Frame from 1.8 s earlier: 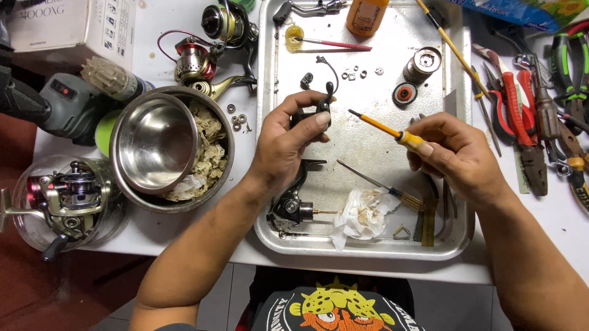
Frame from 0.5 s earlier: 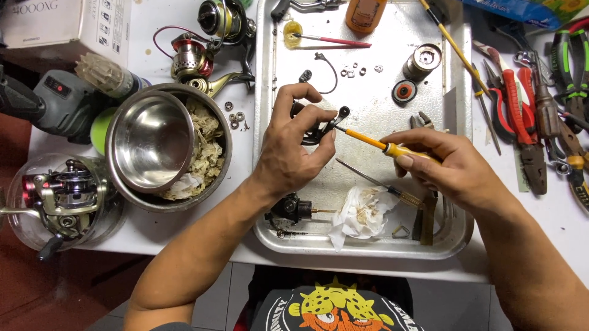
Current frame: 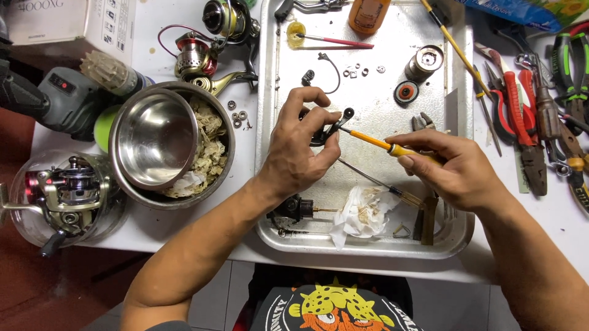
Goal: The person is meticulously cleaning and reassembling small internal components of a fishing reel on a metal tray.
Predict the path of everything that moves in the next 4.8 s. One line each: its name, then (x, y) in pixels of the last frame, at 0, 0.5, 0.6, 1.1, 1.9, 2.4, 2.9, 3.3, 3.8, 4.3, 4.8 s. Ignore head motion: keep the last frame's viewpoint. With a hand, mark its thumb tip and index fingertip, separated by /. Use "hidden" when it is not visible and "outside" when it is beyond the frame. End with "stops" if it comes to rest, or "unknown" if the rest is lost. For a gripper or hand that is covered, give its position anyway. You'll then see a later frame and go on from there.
yellow-handled screwdriver: (394, 149) (400, 146) (403, 149) (395, 146) (400, 137) (401, 134) (406, 137) (403, 132) (398, 132) (397, 129) (402, 132)
black reel rotor: (318, 129) (322, 126) (322, 125) (318, 126) (314, 122) stops
small black bail arm lever: (342, 120) (344, 116) (344, 115) (341, 115) (338, 108) (335, 106) (338, 108) (336, 106) (335, 105) (333, 104) (337, 107)
left hand: (334, 137)/(336, 120) (338, 134)/(339, 118) (337, 132)/(338, 116) (334, 132)/(337, 116) (332, 121)/(333, 111) (330, 118)/(330, 110) (331, 120)/(330, 112) (330, 120)/(329, 111) (329, 119)/(328, 110) (328, 117)/(326, 109) (331, 121)/(330, 113)
right hand: (401, 161)/(389, 143) (403, 164)/(408, 132) (413, 167)/(419, 126) (405, 154)/(398, 142) (430, 148)/(439, 123) (434, 148)/(441, 116) (444, 151)/(439, 120) (447, 138)/(436, 118) (450, 126)/(427, 117) (432, 137)/(436, 109) (455, 133)/(440, 109)

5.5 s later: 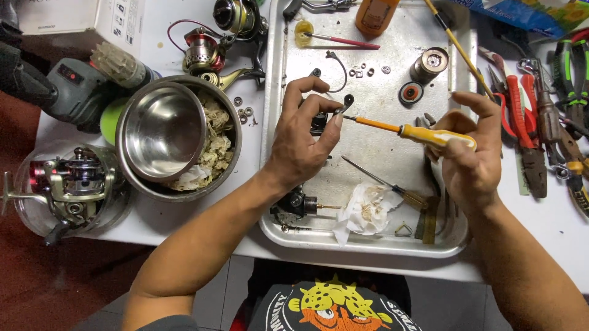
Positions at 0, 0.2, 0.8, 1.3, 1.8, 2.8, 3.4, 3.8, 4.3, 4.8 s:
yellow-handled screwdriver: (410, 132) (405, 132) (406, 131) (406, 132) (409, 129) (404, 122) (401, 124) (381, 135) (347, 127) (360, 142)
black reel rotor: (321, 120) (319, 120) (318, 120) (318, 119) (318, 119) (316, 118) (301, 106) (265, 98) (240, 96) (228, 98)
small black bail arm lever: (345, 105) (344, 103) (342, 103) (342, 103) (343, 102) (342, 101) (323, 87) (281, 73) (254, 65) (242, 63)
left hand: (339, 119)/(338, 111) (337, 117)/(337, 108) (338, 117)/(337, 108) (335, 115)/(337, 106) (336, 116)/(337, 106) (334, 115)/(334, 106) (315, 99)/(319, 92) (275, 100)/(276, 80) (250, 94)/(255, 73) (240, 94)/(245, 71)
right hand: (454, 139)/(457, 99) (453, 131)/(441, 107) (461, 134)/(441, 109) (444, 136)/(449, 106) (447, 140)/(451, 102) (427, 136)/(433, 119) (421, 132)/(419, 119) (393, 153)/(389, 123) (342, 144)/(347, 131) (300, 109)/(308, 113)

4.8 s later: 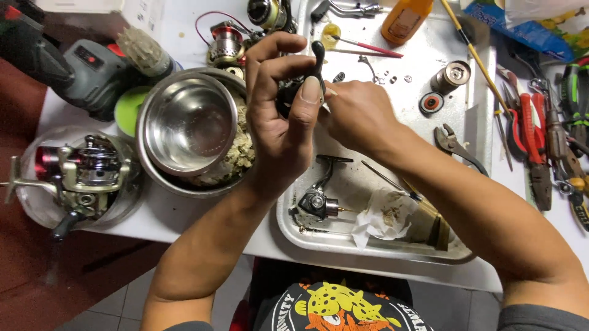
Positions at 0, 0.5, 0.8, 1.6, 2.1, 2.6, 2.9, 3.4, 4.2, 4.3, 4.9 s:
yellow-handled screwdriver: (387, 145) (400, 160) stops
black reel rotor: (296, 92) (343, 111) (374, 148) (371, 145) (383, 142) (382, 142) (375, 147) (365, 140) (362, 134) stops
small black bail arm lever: (318, 57) (377, 90) (391, 151) (392, 146) (403, 144) (404, 146) (399, 145) (398, 137) (397, 135) (393, 134) (389, 135)
left hand: (312, 88)/(315, 65) (363, 110)/(370, 101) (395, 146)/(397, 139) (394, 157)/(395, 138) (399, 147)/(405, 141) (393, 137)/(402, 140) (390, 147)/(396, 151) (395, 146)/(393, 132) (395, 138)/(387, 135) (393, 136)/(386, 131) (394, 139)/(396, 120)
right hand: (331, 109)/(337, 114) (398, 85)/(383, 88) (408, 130)/(398, 145) (407, 136)/(398, 144) (423, 133)/(404, 137) (420, 136)/(405, 130) (420, 136)/(405, 131) (410, 139)/(397, 122) (399, 140)/(392, 128) (404, 134)/(393, 133) (410, 130)/(391, 133)

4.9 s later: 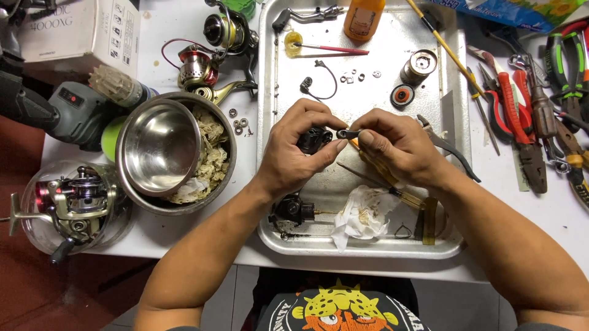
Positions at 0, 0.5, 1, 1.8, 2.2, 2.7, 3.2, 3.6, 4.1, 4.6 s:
yellow-handled screwdriver: (371, 159) (371, 159) (371, 159) (379, 149) (399, 138) (393, 149) (387, 148) (383, 150) (380, 153) (382, 155)
black reel rotor: (314, 140) (297, 125) (298, 123) (317, 132) (316, 129) (318, 131) (318, 127) (315, 126) (318, 126) (321, 129)
small black bail arm lever: (348, 134) (364, 100) (345, 90) stops
left hand: (344, 140)/(344, 121) (322, 118)/(324, 124) (324, 128)/(320, 119) (341, 140)/(338, 126) (341, 140)/(337, 122) (335, 142)/(338, 124) (329, 137)/(328, 118) (327, 135)/(325, 118) (325, 134)/(322, 120) (329, 134)/(323, 123)
right hand: (365, 128)/(350, 132) (368, 111)/(374, 100) (352, 109)/(360, 94) (378, 158)/(394, 155) (411, 147)/(410, 138) (405, 158)/(404, 149) (403, 157)/(397, 149) (393, 159)/(384, 150) (384, 163)/(373, 148) (384, 165)/(377, 147)

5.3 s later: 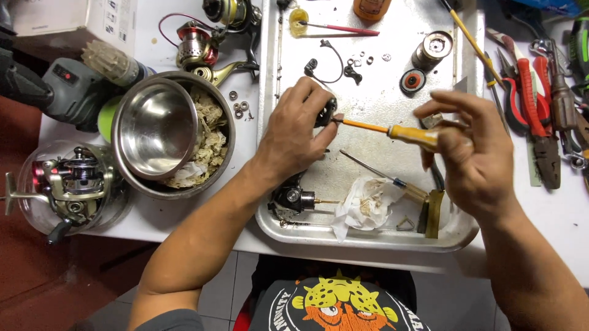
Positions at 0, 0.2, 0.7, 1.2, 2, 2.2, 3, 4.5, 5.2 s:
yellow-handled screwdriver: (398, 132) (389, 133) (397, 126) (399, 128) (400, 124) (402, 125) (400, 118) (404, 117) (414, 110)
right hand: (445, 135)/(437, 101) (434, 126)/(421, 116) (445, 122)/(443, 107) (430, 143)/(448, 116) (445, 131)/(436, 101) (430, 133)/(444, 98) (423, 131)/(438, 92) (433, 132)/(438, 87) (439, 130)/(453, 105)

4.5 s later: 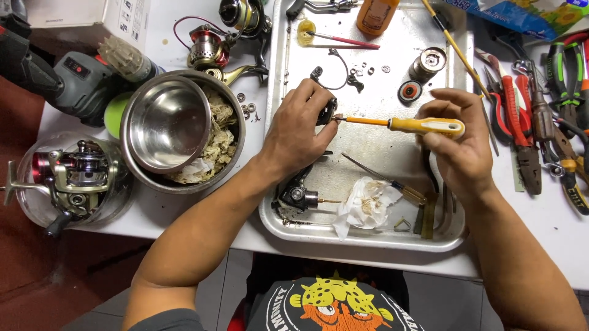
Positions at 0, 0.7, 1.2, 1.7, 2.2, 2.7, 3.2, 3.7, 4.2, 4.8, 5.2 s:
yellow-handled screwdriver: (401, 124) (410, 118) (386, 138) (372, 156) stops
black reel rotor: (326, 110) (326, 108) (325, 104) (346, 137) (353, 148) (327, 113) (335, 118) (346, 140) (348, 143) (350, 142) (353, 139)
left hand: (335, 120)/(329, 105) (342, 117)/(334, 101) (338, 116)/(334, 102) (359, 145)/(359, 125) (365, 158)/(365, 134) (350, 121)/(340, 99) (357, 132)/(353, 109) (360, 151)/(361, 124) (358, 149)/(362, 127) (353, 151)/(365, 121) (360, 156)/(372, 107)
right hand: (431, 136)/(435, 96) (436, 136)/(449, 113) (410, 152)/(399, 130) (379, 159)/(372, 139) (369, 156)/(370, 151) (368, 102)/(374, 93) (378, 117)/(379, 105) (368, 146)/(372, 129) (369, 146)/(370, 131) (369, 144)/(374, 130) (374, 140)/(369, 128)

